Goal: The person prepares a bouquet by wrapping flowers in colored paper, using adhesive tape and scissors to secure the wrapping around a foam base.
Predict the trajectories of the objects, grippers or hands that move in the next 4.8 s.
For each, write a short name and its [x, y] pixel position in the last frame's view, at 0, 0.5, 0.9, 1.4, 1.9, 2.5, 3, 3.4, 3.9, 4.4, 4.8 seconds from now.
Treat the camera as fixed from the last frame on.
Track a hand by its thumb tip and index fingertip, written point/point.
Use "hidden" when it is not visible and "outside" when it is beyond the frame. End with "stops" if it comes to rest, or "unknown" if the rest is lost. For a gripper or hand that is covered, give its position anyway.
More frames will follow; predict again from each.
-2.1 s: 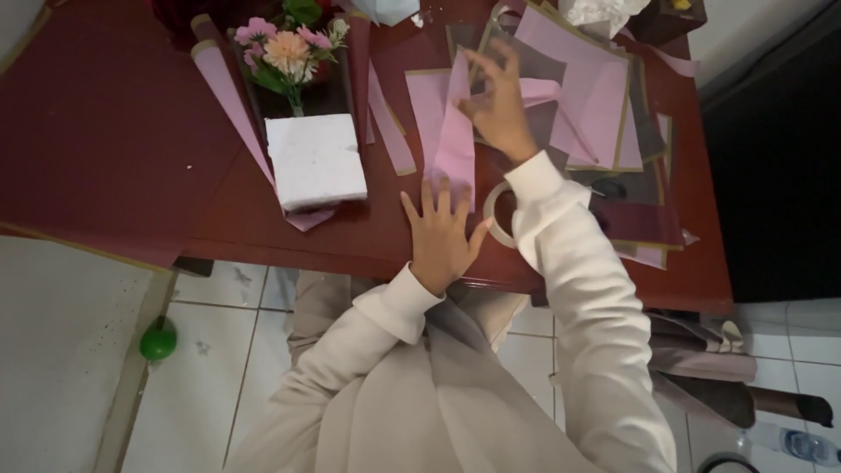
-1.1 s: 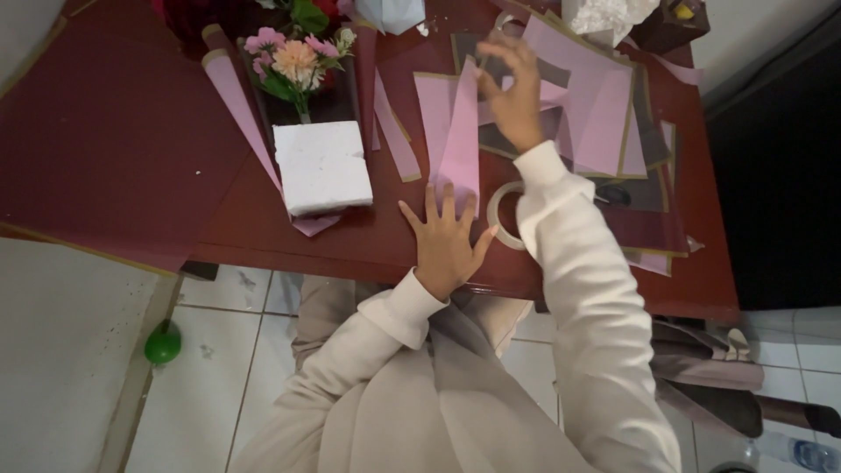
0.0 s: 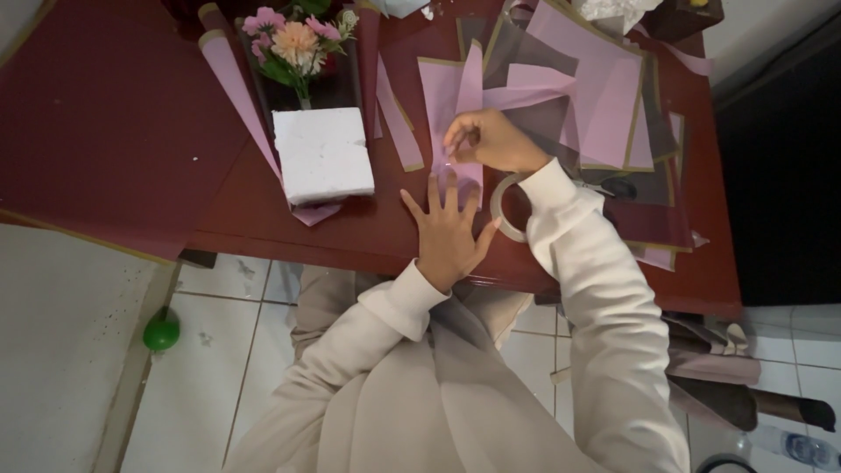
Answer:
folded pink wrapping paper: [451, 113] [449, 114] [445, 113] [442, 117] [454, 123] [499, 77] [555, 106] [533, 85] [545, 126] [492, 109] [472, 119]
left hand: [498, 221]/[476, 186] [498, 222]/[476, 186] [499, 222]/[475, 186] [497, 222]/[475, 186] [498, 220]/[477, 182] [477, 176]/[414, 116] [480, 194]/[473, 193] [493, 185]/[480, 163] [479, 214]/[473, 198] [293, 160]/[212, 150] [314, 155]/[229, 130]
right hand: [453, 160]/[443, 146] [450, 161]/[438, 148] [450, 148]/[439, 126] [444, 139]/[446, 114] [477, 108]/[480, 115] [499, 98]/[503, 80] [631, 22]/[649, 16] [497, 150]/[509, 119] [580, 64]/[596, 51] [472, 155]/[478, 131] [468, 157]/[468, 127]

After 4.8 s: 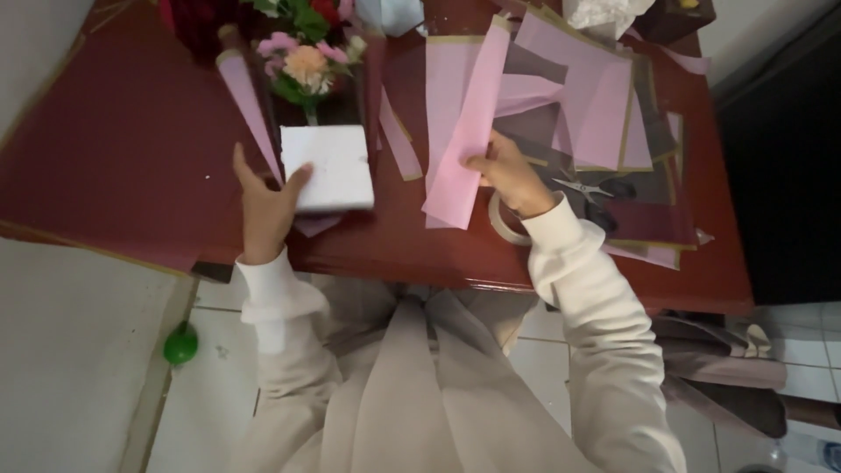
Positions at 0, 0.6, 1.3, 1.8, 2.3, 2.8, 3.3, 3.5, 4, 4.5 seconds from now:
folded pink wrapping paper: [463, 125] [504, 87] [580, 55] [576, 44] [576, 41] [572, 41] [569, 49] [566, 55] [574, 48] [576, 43]
flower bouquet on white foam base: [323, 138] [401, 107] [483, 76] [483, 74] [486, 77] [485, 76] [477, 72] [454, 59] [478, 73] [487, 80]
left hand: [311, 165]/[233, 146] [386, 156]/[323, 111] [449, 135]/[452, 113] [462, 116]/[456, 92] [466, 120]/[439, 91] [453, 134]/[438, 94] [466, 116]/[462, 80] [432, 108]/[440, 101] [454, 116]/[474, 96] [468, 124]/[454, 97]
right hand: [460, 162]/[460, 133] [491, 122]/[519, 85] [530, 103]/[549, 66] [529, 97]/[553, 56] [547, 86]/[552, 53] [543, 92]/[558, 60] [547, 88]/[569, 59] [557, 87]/[572, 59] [546, 89]/[556, 57] [538, 90]/[549, 59]

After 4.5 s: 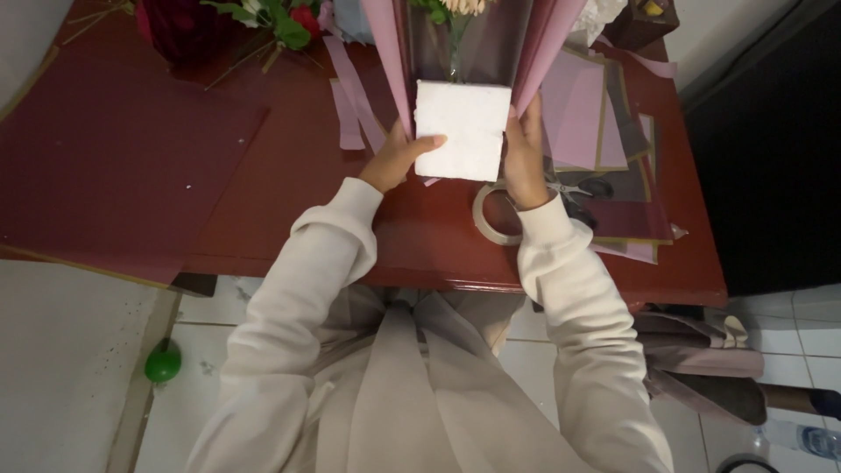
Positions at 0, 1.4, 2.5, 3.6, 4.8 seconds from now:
folded pink wrapping paper: [544, 59] [495, 45] [511, 37] [531, 43] [390, 86]
flower bouquet on white foam base: [463, 93] [430, 73] [442, 80] [443, 76] [332, 121]
left hand: [444, 137]/[430, 110] [432, 119]/[404, 81] [442, 128]/[397, 72] [428, 121]/[400, 63] [346, 168]/[336, 173]
right hand: [509, 104]/[519, 74] [471, 130]/[483, 90] [491, 113]/[478, 97] [458, 144]/[491, 124] [370, 168]/[376, 157]

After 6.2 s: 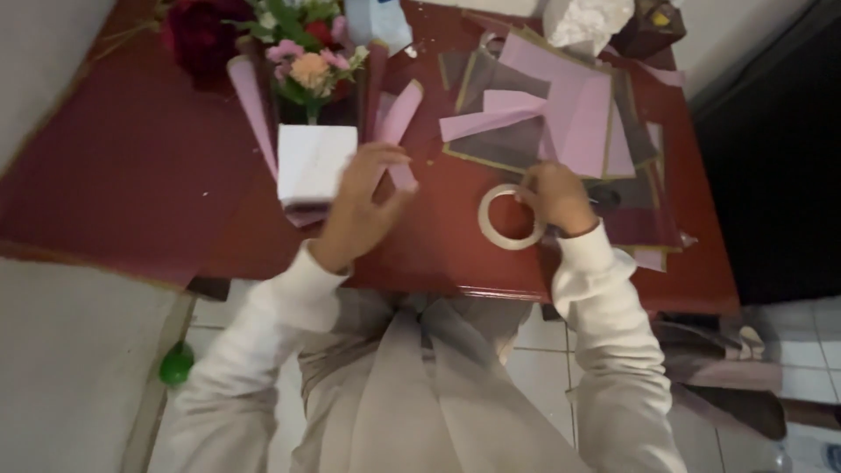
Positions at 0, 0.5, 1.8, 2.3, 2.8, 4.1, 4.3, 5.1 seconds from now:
roll of clear tape: [511, 217] [486, 155] [467, 158] [463, 156] [458, 150] [468, 145] [473, 143] [478, 179]
left hand: [418, 184]/[407, 162] [484, 122]/[468, 151] [450, 115]/[451, 132] [454, 125]/[436, 152] [427, 111]/[425, 140] [430, 104]/[438, 142] [433, 105]/[446, 139] [473, 173]/[458, 173]
right hand: [519, 193]/[523, 191] [502, 147]/[494, 139] [492, 160]/[484, 155] [486, 170]/[476, 156] [485, 170]/[470, 150] [499, 149]/[503, 146] [509, 146]/[508, 146] [539, 148]/[536, 153]

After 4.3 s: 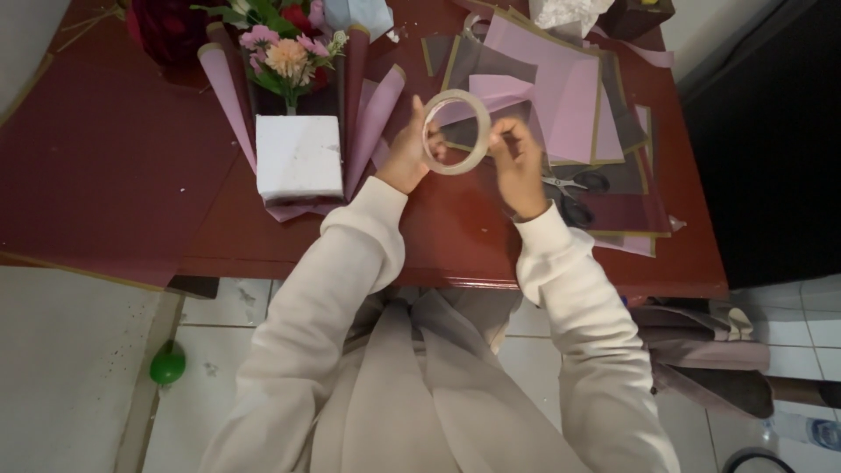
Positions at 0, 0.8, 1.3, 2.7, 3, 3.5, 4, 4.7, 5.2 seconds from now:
roll of clear tape: [456, 131] [460, 168] [477, 190] [479, 185] [473, 190] [481, 188] [479, 189] [476, 191] [471, 199]
black-handled scissors: [572, 188] [572, 188] [572, 188] [572, 188] [572, 188] [580, 196] [566, 224] [527, 189] [527, 194]
left hand: [415, 92]/[430, 128] [458, 162]/[443, 162] [490, 168]/[497, 156] [508, 120]/[503, 78] [521, 116]/[517, 120] [518, 110]/[512, 119] [524, 122]/[517, 121] [528, 160]/[519, 150] [519, 147]/[518, 152]
right hand: [493, 133]/[492, 133] [521, 135]/[519, 140] [488, 125]/[505, 101] [514, 103]/[508, 105] [569, 178]/[575, 145] [599, 214]/[585, 179] [574, 248]/[557, 214] [528, 216]/[522, 172] [537, 212]/[520, 181]

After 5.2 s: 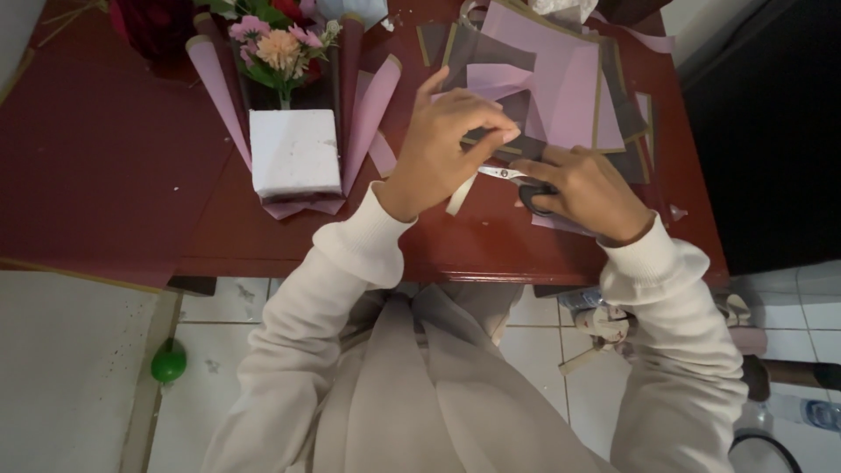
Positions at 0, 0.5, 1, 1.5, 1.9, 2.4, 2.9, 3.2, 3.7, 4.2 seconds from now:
roll of clear tape: [464, 187] [470, 174] [470, 172] [471, 172] [471, 169] [459, 174] [461, 175] [456, 168] [459, 176] [468, 184]
black-handled scissors: [522, 180] [524, 170] [523, 170] [520, 175] [534, 142] [479, 126] [480, 127] [485, 128] [480, 131] [477, 140]
strip of clear tape: hidden [451, 251] [423, 263] [427, 255] stops
left hand: [512, 131]/[511, 137] [474, 243]/[467, 225] [433, 265]/[424, 251] [476, 201]/[446, 145] [480, 166]/[493, 142] [466, 159]/[467, 148] [457, 152]/[448, 152] [457, 153]/[458, 130] [455, 159]/[456, 157] [449, 172]/[445, 170]
right hand: [532, 199]/[515, 167] [535, 196]/[520, 162] [533, 192]/[521, 164] [531, 197]/[517, 170] [518, 159]/[524, 122] [478, 138]/[478, 109] [472, 137]/[480, 110] [479, 136]/[486, 110] [474, 145]/[479, 116] [476, 151]/[476, 123]

